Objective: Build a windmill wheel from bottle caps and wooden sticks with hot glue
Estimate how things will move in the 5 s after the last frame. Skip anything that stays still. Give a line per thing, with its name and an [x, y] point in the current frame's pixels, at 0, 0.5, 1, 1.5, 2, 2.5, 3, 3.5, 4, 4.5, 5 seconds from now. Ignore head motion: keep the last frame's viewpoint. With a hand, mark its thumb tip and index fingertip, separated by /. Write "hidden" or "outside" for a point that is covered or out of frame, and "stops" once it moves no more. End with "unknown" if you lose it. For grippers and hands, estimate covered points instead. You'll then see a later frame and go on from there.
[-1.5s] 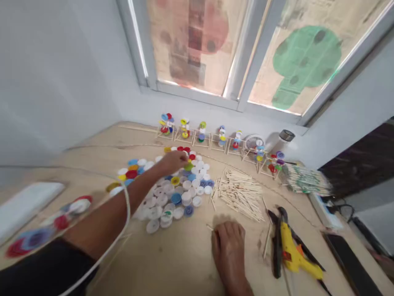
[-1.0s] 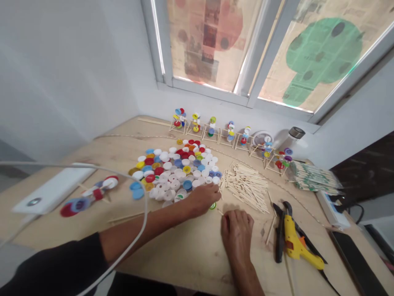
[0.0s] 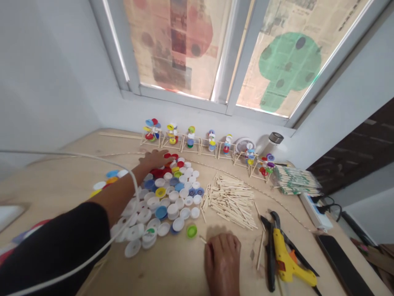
orange bottle cap: hidden hidden hidden hidden hidden hidden hidden hidden hidden [182, 202] [186, 248]
red bottle cap: hidden hidden hidden hidden hidden hidden hidden hidden [165, 156] [187, 188] [194, 233]

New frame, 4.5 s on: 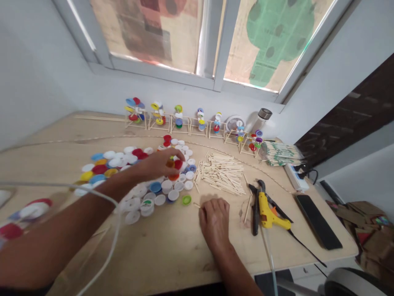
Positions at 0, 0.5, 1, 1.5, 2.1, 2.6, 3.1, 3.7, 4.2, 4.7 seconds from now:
orange bottle cap: [174, 176] [181, 213] [177, 208] stops
red bottle cap: [178, 164] [188, 202] [182, 200] [182, 189] stops
sky blue bottle cap: hidden [88, 215] [88, 215] [88, 215] [88, 215] [88, 216] hidden hidden [86, 206] [86, 206]
left hand: [176, 171]/[181, 163] [182, 208]/[192, 207] [174, 201]/[188, 200] [176, 197]/[183, 196] [156, 202]/[159, 204] [104, 209]/[107, 203] [105, 217]/[95, 224] [101, 208]/[98, 212] [97, 230]/[100, 233] [92, 251]/[103, 248]

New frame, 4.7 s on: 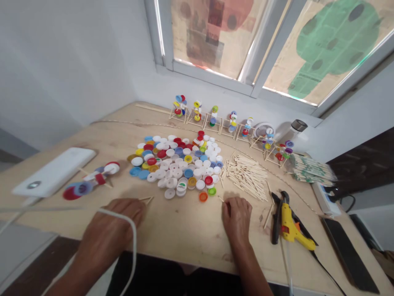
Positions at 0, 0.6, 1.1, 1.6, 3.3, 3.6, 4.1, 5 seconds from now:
short wooden stick: [221, 200] [221, 199] [220, 198] [220, 199] [221, 199] [220, 198] [212, 202] [211, 192]
left hand: [142, 210]/[147, 211] [141, 180]/[144, 177] [145, 179]/[144, 177] [144, 182]/[140, 181] [148, 207]/[151, 208] [175, 205]/[177, 206] [187, 207]/[192, 207] [198, 199]/[200, 202]
right hand: [227, 203]/[225, 206] [227, 202]/[225, 206] [227, 202]/[225, 205] [227, 202]/[225, 206] [227, 202]/[225, 206] [226, 202]/[224, 207] [220, 204]/[217, 209] [217, 192]/[217, 198]

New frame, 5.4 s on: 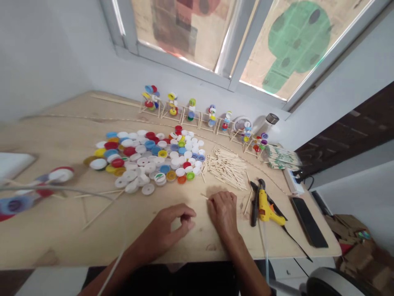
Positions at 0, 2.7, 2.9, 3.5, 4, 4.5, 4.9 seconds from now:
red bottle cap: [179, 128] [180, 120] [188, 124] [182, 121] [169, 124] [166, 124] [178, 117]
short wooden stick: [205, 197] hidden hidden [182, 200] stops
right hand: [212, 199]/[210, 204] [176, 125]/[179, 125] [183, 128]/[187, 125] [173, 125]/[177, 123] [159, 128]/[162, 126] [157, 125]/[160, 122] [170, 122]/[171, 118]

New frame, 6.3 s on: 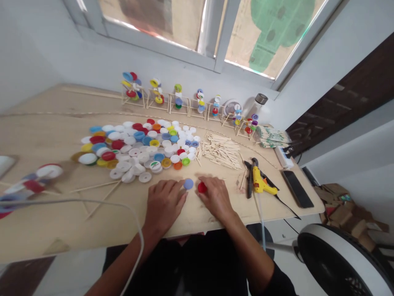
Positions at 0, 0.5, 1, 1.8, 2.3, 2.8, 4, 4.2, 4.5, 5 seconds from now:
red bottle cap: [202, 187] [200, 185] [196, 178] hidden hidden [186, 158] stops
periwinkle bottle cap: [188, 184] [190, 184] [186, 180] [190, 165] stops
white bottle cap with hole: [145, 177] [145, 177] [145, 177] [147, 176] [171, 190] [173, 192] [175, 191] [177, 191] [180, 185] [180, 196]
short wooden stick: [167, 184] [166, 184] [165, 185] [165, 185] [165, 185] [167, 185] [166, 189] [163, 194] [157, 196] hidden
left hand: [183, 192]/[185, 184] [188, 187]/[189, 181] [174, 188]/[180, 181] [146, 183]/[149, 183] [167, 196]/[172, 198] [159, 190]/[162, 186] [160, 191]/[162, 194] [155, 196]/[157, 200] [149, 200]/[150, 203] [178, 203]/[180, 191]
right hand: [199, 192]/[196, 181] [197, 190]/[195, 179] [195, 181]/[192, 173] [192, 168]/[191, 163] [191, 166]/[193, 160] [193, 185]/[192, 182] [173, 198]/[177, 187] [177, 196]/[178, 190] [180, 191]/[179, 186] [185, 194]/[177, 197]

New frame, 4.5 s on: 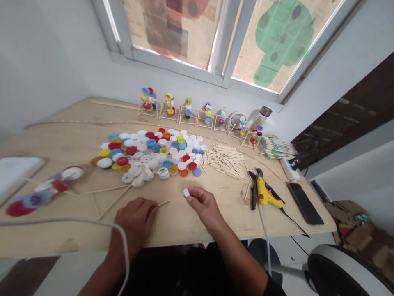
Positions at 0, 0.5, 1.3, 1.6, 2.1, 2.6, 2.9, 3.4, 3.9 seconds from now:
white bottle cap with hole: [186, 192] [186, 203] [193, 202] stops
short wooden stick: [163, 203] hidden hidden hidden [163, 204] [168, 204] [174, 204] [184, 203] [183, 205]
yellow hot glue gun: [263, 192] [263, 192] [263, 192] [263, 191] [262, 191] [268, 190] [285, 182] [234, 214] [213, 221]
left hand: [155, 206]/[156, 209] [183, 210]/[185, 198] [190, 205]/[190, 197] [188, 205]/[188, 197] [155, 209]/[159, 205] [163, 209]/[164, 208] [179, 207]/[177, 202] [187, 210]/[184, 206] [185, 209]/[184, 207]
right hand: [185, 199]/[184, 194] [191, 202]/[182, 204] [271, 203]/[268, 196] [272, 204]/[269, 194] [269, 201]/[265, 189] [270, 197]/[268, 189] [276, 188]/[275, 185] [227, 223]/[224, 223] [207, 228]/[216, 235]

